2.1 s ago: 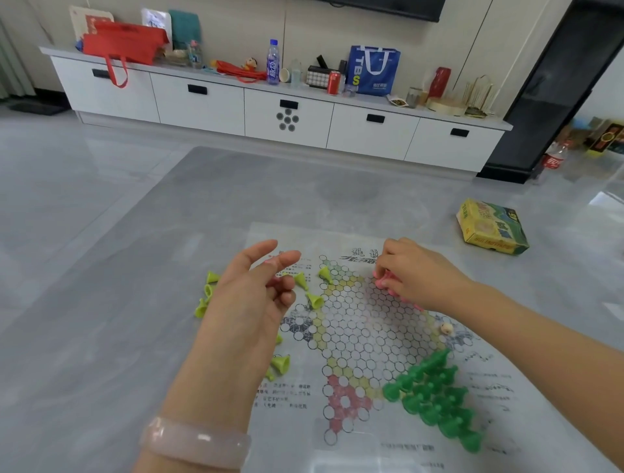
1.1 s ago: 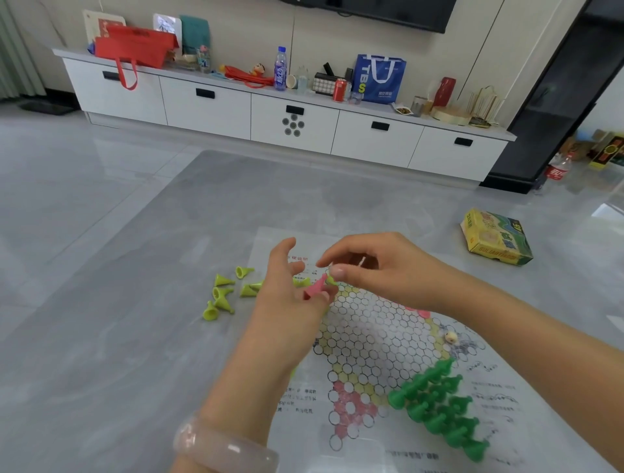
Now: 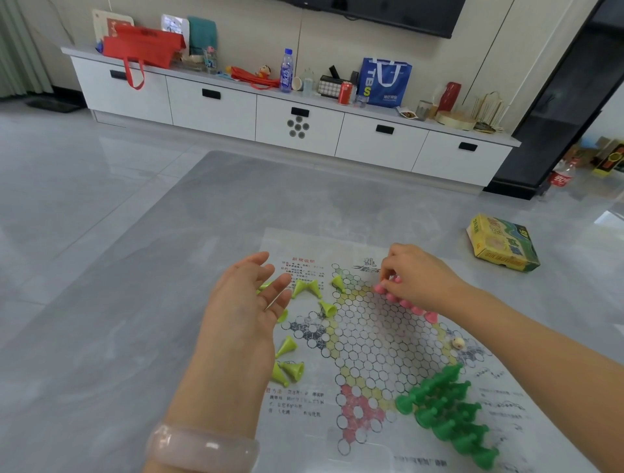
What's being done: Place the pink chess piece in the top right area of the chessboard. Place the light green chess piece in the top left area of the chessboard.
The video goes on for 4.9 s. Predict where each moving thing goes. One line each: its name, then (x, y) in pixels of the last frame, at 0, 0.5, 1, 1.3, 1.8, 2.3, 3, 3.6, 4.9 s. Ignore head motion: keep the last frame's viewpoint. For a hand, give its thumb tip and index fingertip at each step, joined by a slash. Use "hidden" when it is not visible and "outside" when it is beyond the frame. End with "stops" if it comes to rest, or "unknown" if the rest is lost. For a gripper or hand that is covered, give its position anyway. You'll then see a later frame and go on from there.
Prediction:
handful of light green cone pieces: hidden hidden (275, 361) (216, 319) (212, 323) (207, 334) (197, 354) (186, 337) (229, 333)
left hand: (266, 268)/(272, 250) (244, 266)/(253, 249) (165, 259)/(169, 245) (155, 264)/(159, 250) (149, 272)/(152, 258) (179, 305)/(184, 287) (215, 324)/(220, 317) (197, 312)/(202, 303) (242, 299)/(256, 291)
right hand: (377, 279)/(381, 281) (330, 292)/(327, 251) (228, 385)/(237, 306) (191, 331)/(204, 276) (189, 333)/(209, 306) (239, 274)/(221, 291) (191, 331)/(176, 314) (270, 283)/(272, 285) (308, 312)/(294, 297)

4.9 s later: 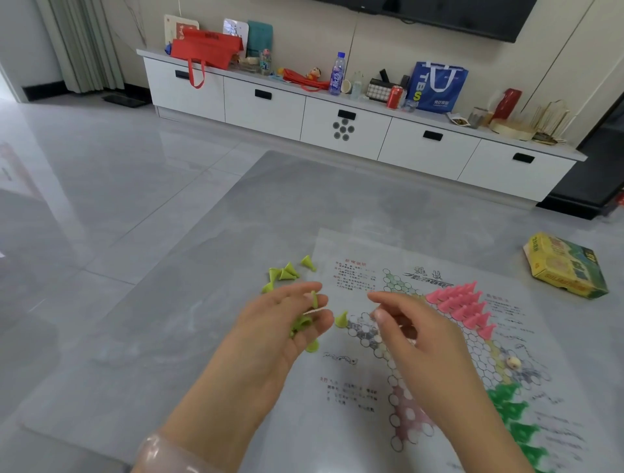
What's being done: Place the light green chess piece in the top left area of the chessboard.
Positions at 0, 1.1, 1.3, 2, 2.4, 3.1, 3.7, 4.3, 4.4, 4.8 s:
handful of light green cone pieces: (301, 323) (291, 310) (297, 317) (308, 328) (314, 335) (299, 334) hidden hidden hidden hidden
light green cone chess piece: (314, 299) (383, 301) (368, 309) (354, 316) stops
light green cone chess piece: hidden hidden hidden (320, 311) (325, 307) (364, 319) (353, 329) stops
light green cone chess piece: hidden hidden hidden hidden hidden hidden hidden (328, 311) (331, 314) (358, 297)
left hand: (314, 293)/(327, 287) (310, 289)/(302, 292) (322, 294)/(317, 310) (311, 294)/(323, 290) (313, 277)/(326, 306) (303, 312)/(311, 308) (332, 302)/(327, 318) (323, 290)/(318, 315) (325, 290)/(320, 319) (323, 297)/(330, 316)
right hand: (373, 312)/(361, 297) (378, 303)/(377, 299) (367, 310)/(363, 305) (355, 315)/(351, 310) (328, 309)/(318, 310) (364, 320)/(358, 318) (354, 326)/(350, 323) (361, 322)/(361, 325) (353, 318)/(350, 317) (354, 306)/(350, 295)

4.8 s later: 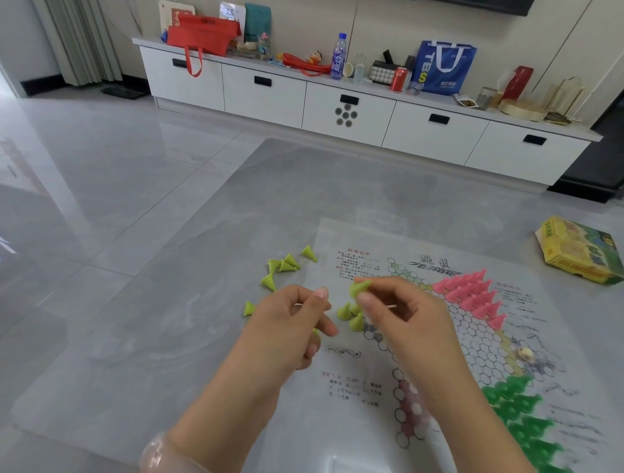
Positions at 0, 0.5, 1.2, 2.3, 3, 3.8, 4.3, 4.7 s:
handful of light green cone pieces: hidden hidden (311, 350) hidden (328, 338) hidden hidden hidden
light green cone chess piece: (360, 289) (378, 304) (369, 304) hidden hidden (371, 304) stops
light green cone chess piece: hidden hidden hidden (309, 297) (332, 317) (375, 317) stops
light green cone chess piece: hidden hidden hidden hidden hidden (304, 302) (310, 296) (318, 303)
left hand: (323, 290)/(330, 309) (310, 327)/(324, 309) (315, 309)/(327, 300) (325, 299)/(345, 302) (337, 322)/(356, 309) (297, 302)/(317, 296) (315, 282)/(321, 294) (312, 276)/(337, 308)
right hand: (355, 299)/(351, 287) (376, 304)/(375, 296) (374, 303)/(370, 292) (334, 312)/(321, 304) (332, 322)/(323, 317) (377, 315)/(375, 315) (370, 315)/(370, 316) (375, 311)/(377, 310)

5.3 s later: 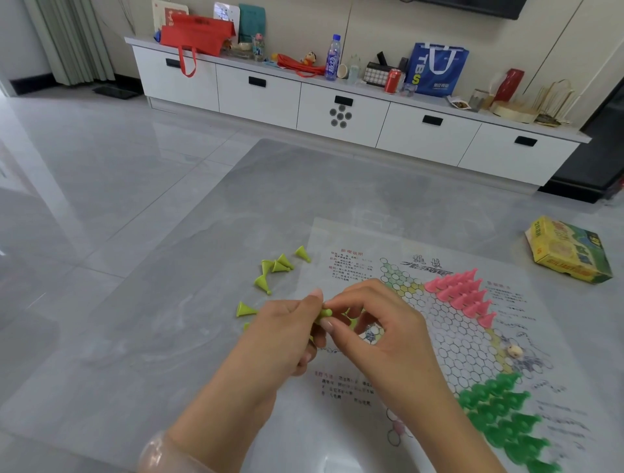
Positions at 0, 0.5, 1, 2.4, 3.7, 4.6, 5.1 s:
handful of light green cone pieces: hidden (301, 305) hidden hidden (249, 300) (207, 305) (292, 327)
light green cone chess piece: (325, 314) (372, 331) (361, 332) stops
light green cone chess piece: hidden hidden hidden hidden hidden (260, 291) (293, 287)
left hand: (320, 288)/(334, 326) (302, 312)/(321, 294) (317, 276)/(330, 301) (264, 268)/(278, 273) (239, 282)/(257, 275) (203, 285)/(217, 273) (296, 303)/(314, 291)
right hand: (323, 320)/(318, 310) (375, 325)/(370, 326) (362, 324)/(361, 326) (337, 294)/(332, 269) (233, 280)/(211, 283) (255, 292)/(249, 282) (285, 296)/(277, 287)

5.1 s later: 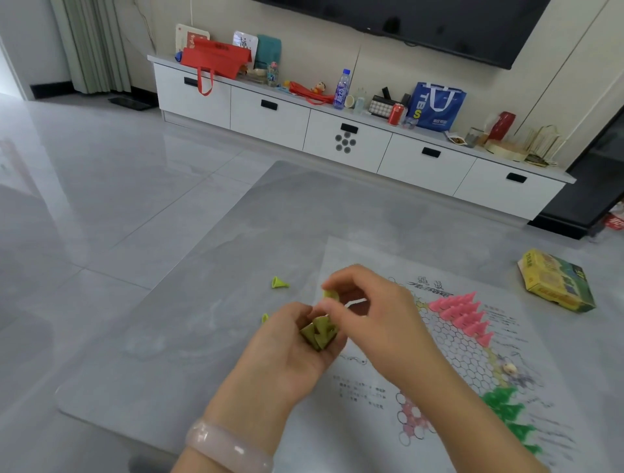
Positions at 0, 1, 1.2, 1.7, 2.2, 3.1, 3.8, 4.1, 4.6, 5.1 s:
handful of light green cone pieces: (319, 332) (344, 317) (335, 322) (325, 321) (328, 326) (335, 331) (324, 339) (323, 339) (316, 320) (337, 330)
light green cone chess piece: (331, 295) (410, 311) (398, 315) (388, 315) stops
light green cone chess piece: hidden hidden hidden (339, 303) (343, 302) (411, 288) (390, 327) stops
light green cone chess piece: hidden hidden hidden hidden hidden hidden (350, 296) (342, 296) (346, 303) (370, 320)
left hand: (323, 311)/(340, 301) (344, 305)/(352, 301) (345, 298)/(349, 302) (339, 291)/(343, 301) (342, 288)/(350, 307) (344, 311)/(352, 304) (346, 295)/(349, 305) (348, 303)/(349, 300) (344, 309)/(349, 301) (364, 323)/(365, 312)
right hand: (320, 302)/(316, 294) (409, 312)/(407, 305) (400, 312)/(396, 305) (392, 310)/(389, 306) (404, 299)/(396, 294) (409, 295)/(406, 289) (393, 324)/(391, 323) (391, 322)/(389, 321) (399, 314)/(395, 315) (372, 322)/(367, 317)

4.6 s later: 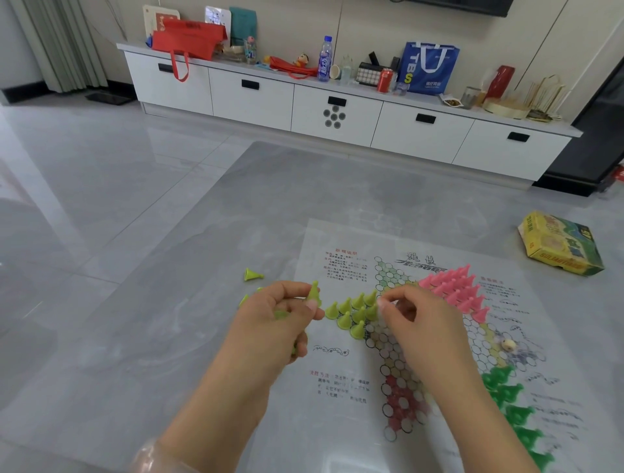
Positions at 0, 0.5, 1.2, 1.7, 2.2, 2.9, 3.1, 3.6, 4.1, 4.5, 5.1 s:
handful of light green cone pieces: (282, 315) (306, 324) hidden hidden hidden hidden hidden hidden hidden hidden hidden
light green cone chess piece: (313, 294) (340, 310) (374, 326) stops
light green cone chess piece: hidden hidden (294, 304) (309, 301) (324, 297) (342, 305) (361, 297) (385, 337) (380, 340) (373, 341) (373, 342)
light green cone chess piece: (303, 338) (303, 338) (303, 338) (303, 338) (303, 338) (303, 338) (303, 338) (303, 338) (303, 338) (303, 338) (329, 333)
light green cone chess piece: (264, 294) (264, 294) (264, 294) (264, 294) (264, 294) (264, 294) (264, 294) (264, 294) (291, 315) hidden hidden
left hand: (313, 300)/(318, 290) (336, 313)/(336, 301) (308, 297)/(324, 299) (303, 297)/(322, 296) (314, 292)/(330, 296) (332, 285)/(342, 327) (289, 277)/(301, 304) (286, 293)/(263, 271) (290, 304)/(285, 318) (293, 301)/(302, 297) (327, 310)/(321, 325)
right hand: (379, 299)/(375, 300) (344, 312)/(336, 308) (377, 316)/(375, 318) (373, 316)/(372, 318) (380, 310)/(373, 308) (337, 310)/(333, 305) (364, 301)/(361, 299) (386, 325)/(386, 330) (383, 326)/(378, 327) (376, 326)/(371, 326) (368, 328)/(367, 325)

